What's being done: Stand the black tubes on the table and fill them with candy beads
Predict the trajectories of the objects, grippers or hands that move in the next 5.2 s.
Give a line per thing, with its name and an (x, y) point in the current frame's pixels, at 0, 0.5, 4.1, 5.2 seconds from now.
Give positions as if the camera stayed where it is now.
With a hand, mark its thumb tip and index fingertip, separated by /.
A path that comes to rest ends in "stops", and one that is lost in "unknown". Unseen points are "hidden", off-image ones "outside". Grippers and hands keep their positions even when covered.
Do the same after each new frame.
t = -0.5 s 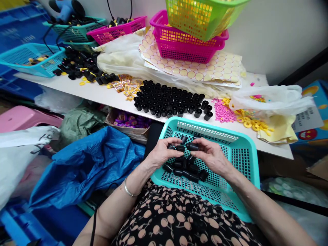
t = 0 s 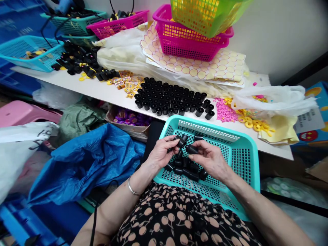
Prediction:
black tube insert: (182, 141) (182, 141) hidden (168, 139)

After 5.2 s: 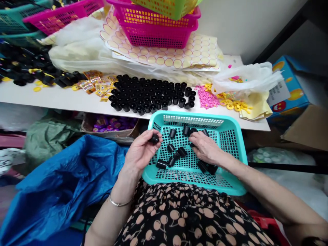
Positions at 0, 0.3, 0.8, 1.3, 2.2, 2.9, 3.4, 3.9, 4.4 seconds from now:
black tube insert: (154, 139) (146, 139) (163, 143) (171, 150) (174, 150) hidden hidden hidden hidden
black plastic tube: hidden hidden (202, 157) (197, 156) (180, 156) (199, 102) (201, 103) (192, 102) (194, 104)
left hand: (154, 132)/(156, 132) (146, 133)/(150, 131) (163, 138)/(166, 137) (172, 137)/(176, 145) (180, 145)/(179, 148) (174, 133)/(172, 131) (192, 107)/(192, 105) (187, 107)/(186, 105) (181, 105)/(182, 106)
right hand: (196, 148)/(192, 148) (202, 146)/(200, 149) (208, 162)/(205, 159) (200, 163)/(198, 158) (184, 162)/(184, 160) (195, 110)/(195, 99) (200, 108)/(199, 104) (195, 106)/(192, 101) (187, 135)/(189, 134)

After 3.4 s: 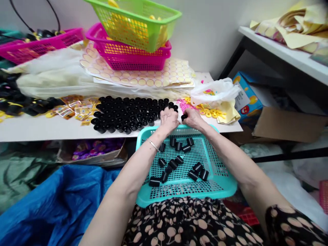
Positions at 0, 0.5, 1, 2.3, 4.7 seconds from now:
black plastic tube: (184, 118) (176, 117) (181, 119) stops
left hand: (177, 121)/(177, 119) (173, 121)/(171, 119) (167, 121)/(168, 120) (165, 149)/(163, 144) (170, 169)/(168, 168)
right hand: (184, 121)/(183, 117) (180, 120)/(176, 115) (177, 147)/(178, 146) (170, 162)/(170, 152) unknown

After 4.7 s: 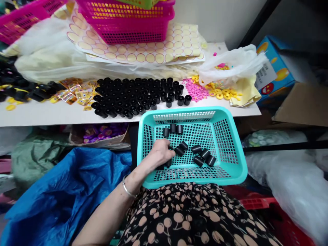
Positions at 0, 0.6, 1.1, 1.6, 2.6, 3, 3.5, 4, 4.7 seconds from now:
black tube insert: hidden (178, 157) (188, 152) (166, 146) (173, 148) (169, 139) (170, 140) (176, 142) hidden
black plastic tube: hidden hidden hidden (184, 143) (188, 143) (187, 146) (181, 147) (179, 143) (198, 97)
left hand: (173, 153)/(170, 153) (182, 163)/(178, 157) (193, 161)/(189, 150) (170, 134)/(171, 139) (178, 154)/(173, 132) (173, 142)/(171, 135) (172, 141)/(171, 135) (181, 150)/(178, 136) (173, 152)/(173, 153)

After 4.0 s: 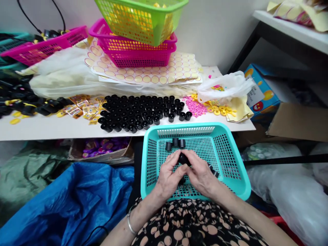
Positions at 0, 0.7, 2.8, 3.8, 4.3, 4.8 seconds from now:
black plastic tube: (185, 159) (198, 115) (182, 119) stops
black plastic tube: hidden (197, 164) (200, 154) (187, 148) (192, 113) (189, 115)
black tube insert: hidden (177, 180) (187, 173) (179, 150) hidden hidden
left hand: (186, 166)/(182, 152) (177, 167)/(177, 168) (193, 182)/(193, 173) (187, 152)/(184, 148) (172, 178)/(175, 179) (184, 164)/(184, 157)
right hand: (185, 166)/(178, 153) (197, 121)/(196, 114) (202, 161)/(198, 148) (188, 150)/(183, 145) (191, 114)/(191, 114) (212, 167)/(205, 170)

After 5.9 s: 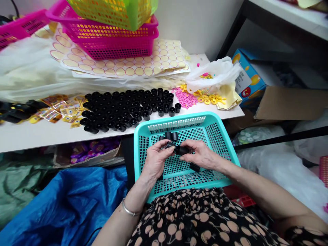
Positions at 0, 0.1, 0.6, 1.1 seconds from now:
black plastic tube: (182, 150) (183, 150) (187, 119) (180, 107)
left hand: (175, 149)/(171, 142) (177, 149)/(173, 143) (177, 150)/(173, 140) (161, 145)/(161, 144)
right hand: (181, 158)/(181, 153) (180, 158)/(180, 153) (186, 125)/(185, 117) (180, 111)/(179, 108)

